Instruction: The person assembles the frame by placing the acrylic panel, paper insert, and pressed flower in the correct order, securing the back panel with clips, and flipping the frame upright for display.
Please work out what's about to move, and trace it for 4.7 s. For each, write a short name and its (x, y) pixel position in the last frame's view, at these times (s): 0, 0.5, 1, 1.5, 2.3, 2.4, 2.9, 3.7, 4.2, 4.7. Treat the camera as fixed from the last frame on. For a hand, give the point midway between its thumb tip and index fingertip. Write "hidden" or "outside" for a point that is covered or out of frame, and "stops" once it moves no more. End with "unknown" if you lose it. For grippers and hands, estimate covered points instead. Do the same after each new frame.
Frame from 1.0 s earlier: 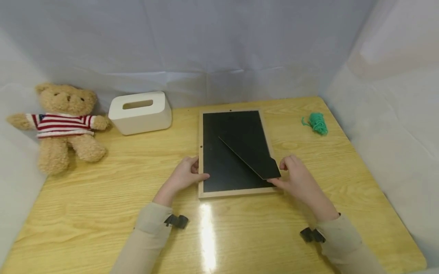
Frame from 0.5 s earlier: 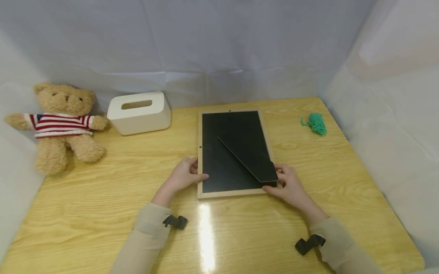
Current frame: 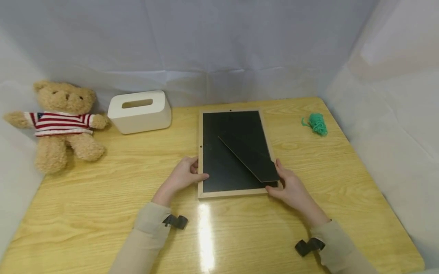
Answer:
wooden picture frame with black back and stand: (236, 151) (236, 151) (236, 151) (236, 151) (236, 151) (236, 152) (237, 152) (237, 153) (235, 143) (235, 122)
left hand: (200, 167) (199, 166) (201, 172) (201, 173) (203, 172) (202, 170) (194, 148) (197, 149) (194, 141) (190, 127)
right hand: (261, 173) (260, 173) (264, 172) (262, 172) (263, 171) (263, 170) (265, 141) (260, 138) (263, 132) (271, 115)

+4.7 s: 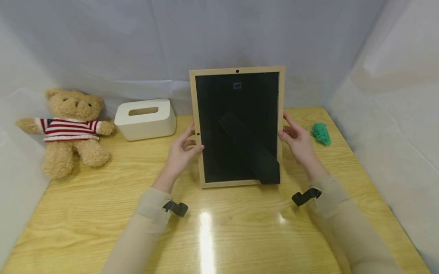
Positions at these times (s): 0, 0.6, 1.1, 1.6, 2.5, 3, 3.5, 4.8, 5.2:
wooden picture frame with black back and stand: (239, 129) (238, 122) (238, 123) (237, 122) (238, 128) (247, 124) (259, 124) (254, 120) (250, 121)
left hand: (194, 134) (190, 130) (189, 129) (189, 129) (187, 141) unknown
right hand: (274, 123) (278, 114) (278, 114) (271, 128) unknown

